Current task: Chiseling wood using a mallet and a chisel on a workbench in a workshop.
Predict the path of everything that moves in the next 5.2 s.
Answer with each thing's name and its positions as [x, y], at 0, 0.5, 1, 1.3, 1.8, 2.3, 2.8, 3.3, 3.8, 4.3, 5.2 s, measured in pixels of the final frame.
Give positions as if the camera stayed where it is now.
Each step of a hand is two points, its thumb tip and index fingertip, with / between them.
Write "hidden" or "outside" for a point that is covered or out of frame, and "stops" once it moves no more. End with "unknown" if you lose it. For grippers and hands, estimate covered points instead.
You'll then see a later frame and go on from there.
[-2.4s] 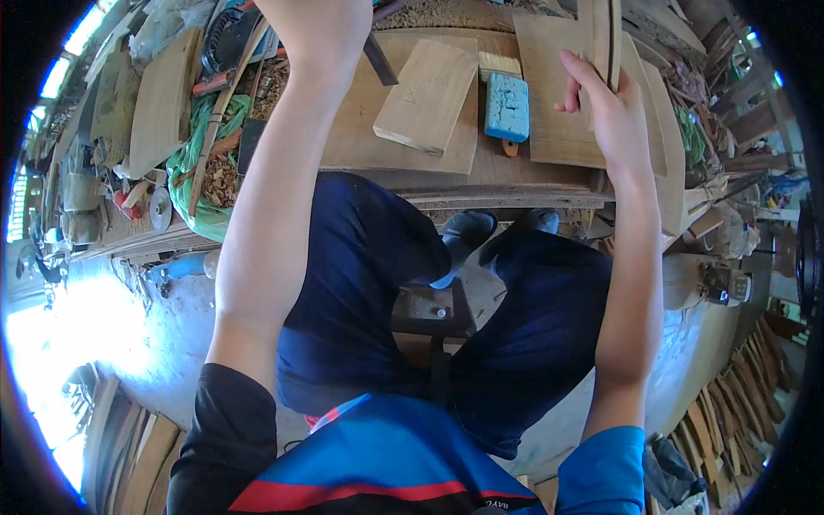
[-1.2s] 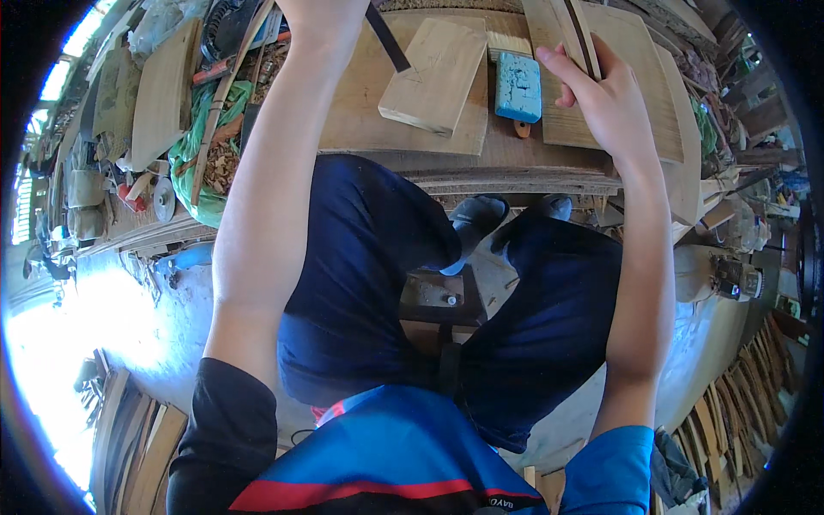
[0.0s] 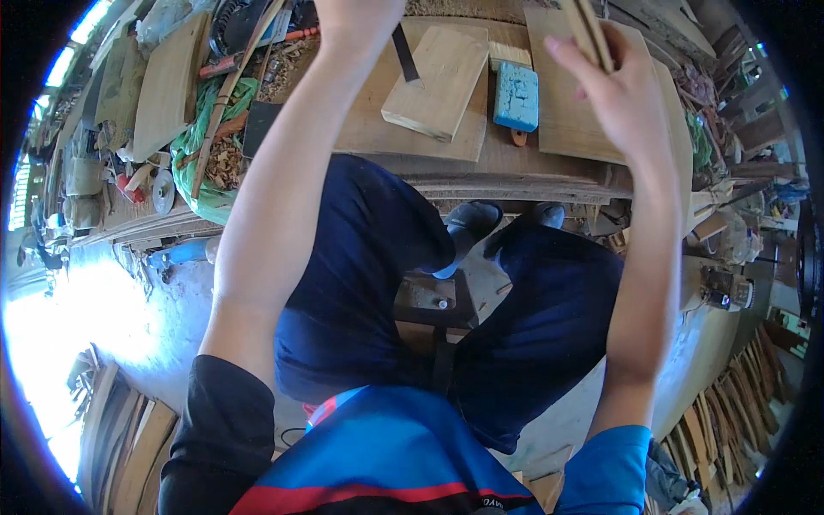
chisel with dark wooden handle: [403, 49] [408, 55] [401, 56] [403, 9] [416, 39] [417, 41] [416, 42] [415, 42] [425, 51] [419, 54] [420, 58]
long laminated wooden block mallet: [586, 31] outside hidden [643, 30] [619, 51] [605, 56] [589, 61] [585, 68] [587, 75] [579, 71] [571, 72]

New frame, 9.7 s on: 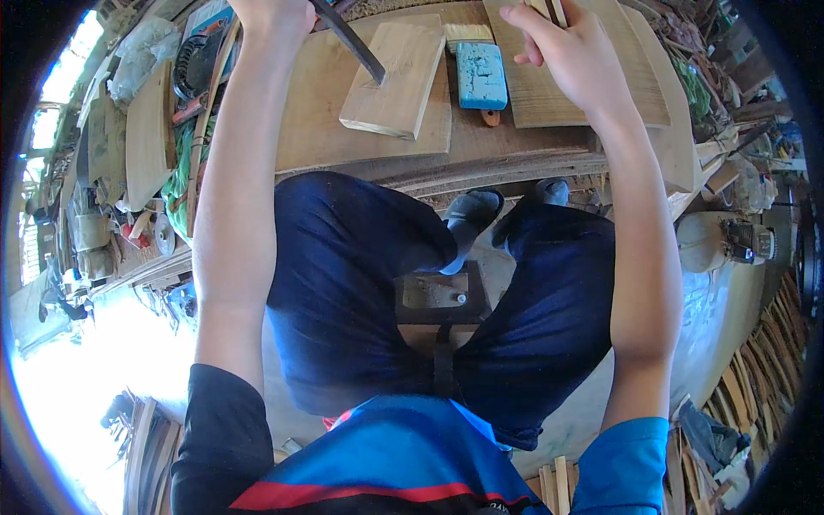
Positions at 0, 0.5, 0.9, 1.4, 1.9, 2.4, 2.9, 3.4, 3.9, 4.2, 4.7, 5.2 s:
chisel with dark wooden handle: [346, 37] [348, 38] [356, 37] [353, 44] [363, 58] [346, 43] [313, 24] [336, 21] [343, 47] [345, 46] [346, 50] [353, 54]
long laminated wooden block mallet: [547, 12] [540, 14] [538, 13] hidden hidden hidden outside outside outside outside [544, 2] [546, 9]

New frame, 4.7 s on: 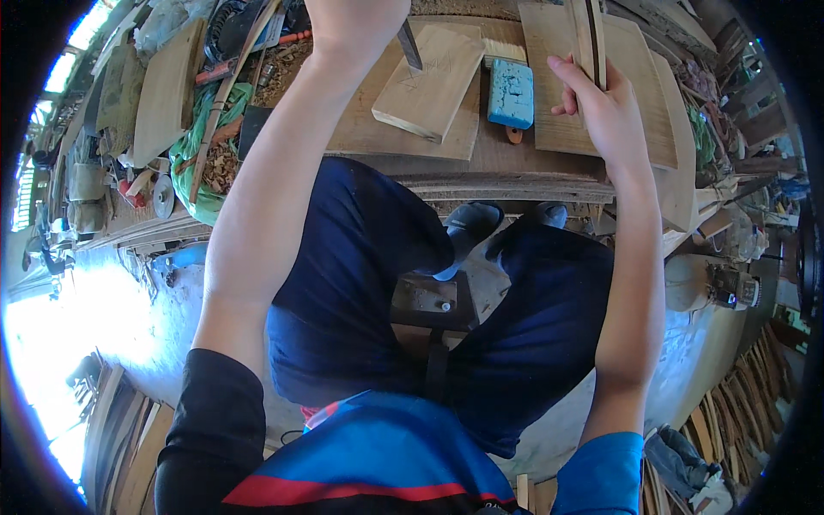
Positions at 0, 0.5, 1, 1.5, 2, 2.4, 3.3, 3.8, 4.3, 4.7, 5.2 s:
chisel with dark wooden handle: [408, 44] [414, 49] [415, 50] [412, 52] [408, 50] [406, 49] [395, 58] [396, 54] [389, 62] outside outside
long laminated wooden block mallet: [587, 39] [587, 46] [588, 50] [586, 52] [585, 52] [585, 48] [548, 17] [541, 20] outside hidden hidden
right hand: [551, 61]/[557, 66] [551, 60]/[557, 66] [549, 61]/[554, 64] [549, 63]/[552, 61] [548, 64]/[556, 72] [547, 63]/[552, 64] [525, 73]/[540, 80] [521, 77]/[537, 75] outside/[616, 2] unknown

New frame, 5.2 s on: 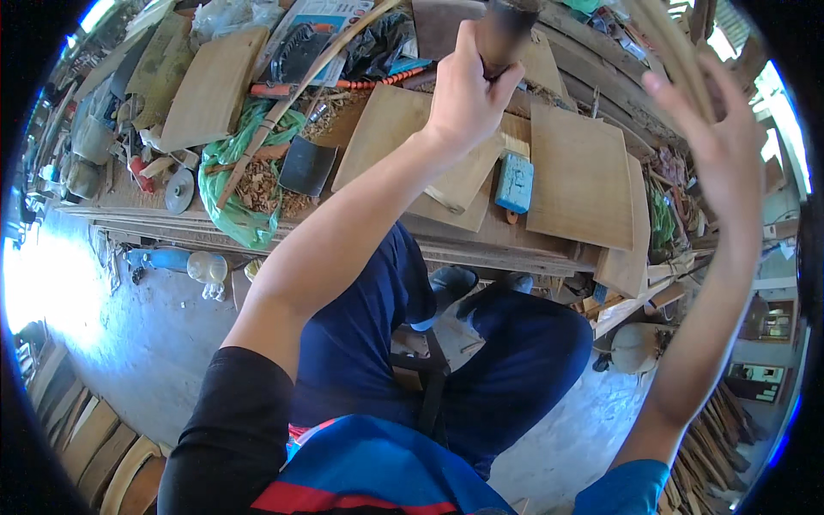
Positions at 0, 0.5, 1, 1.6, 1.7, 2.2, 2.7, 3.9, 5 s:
chisel with dark wooden handle: [500, 45] [496, 42] [508, 47] [509, 46] [489, 45] [499, 45] [484, 43] [491, 59] [497, 67]
long laminated wooden block mallet: [672, 49] [675, 67] [662, 10] hidden [732, 41] [659, 25] [581, 26] [607, 122] [587, 123]
left hand: [523, 64]/[497, 38] [520, 53]/[489, 39] [525, 60]/[499, 47] [525, 65]/[500, 40] [509, 62]/[485, 37] [525, 54]/[497, 44] [516, 50]/[488, 40] [522, 65]/[501, 59] [529, 72]/[505, 66]
right hand: [663, 78]/[685, 61] [649, 88]/[672, 78] [656, 67]/[696, 53] [703, 62]/[719, 53] [702, 53]/[708, 35] [692, 33]/[696, 63] [600, 75]/[603, 57] [575, 164]/[570, 168] [561, 167]/[563, 166]

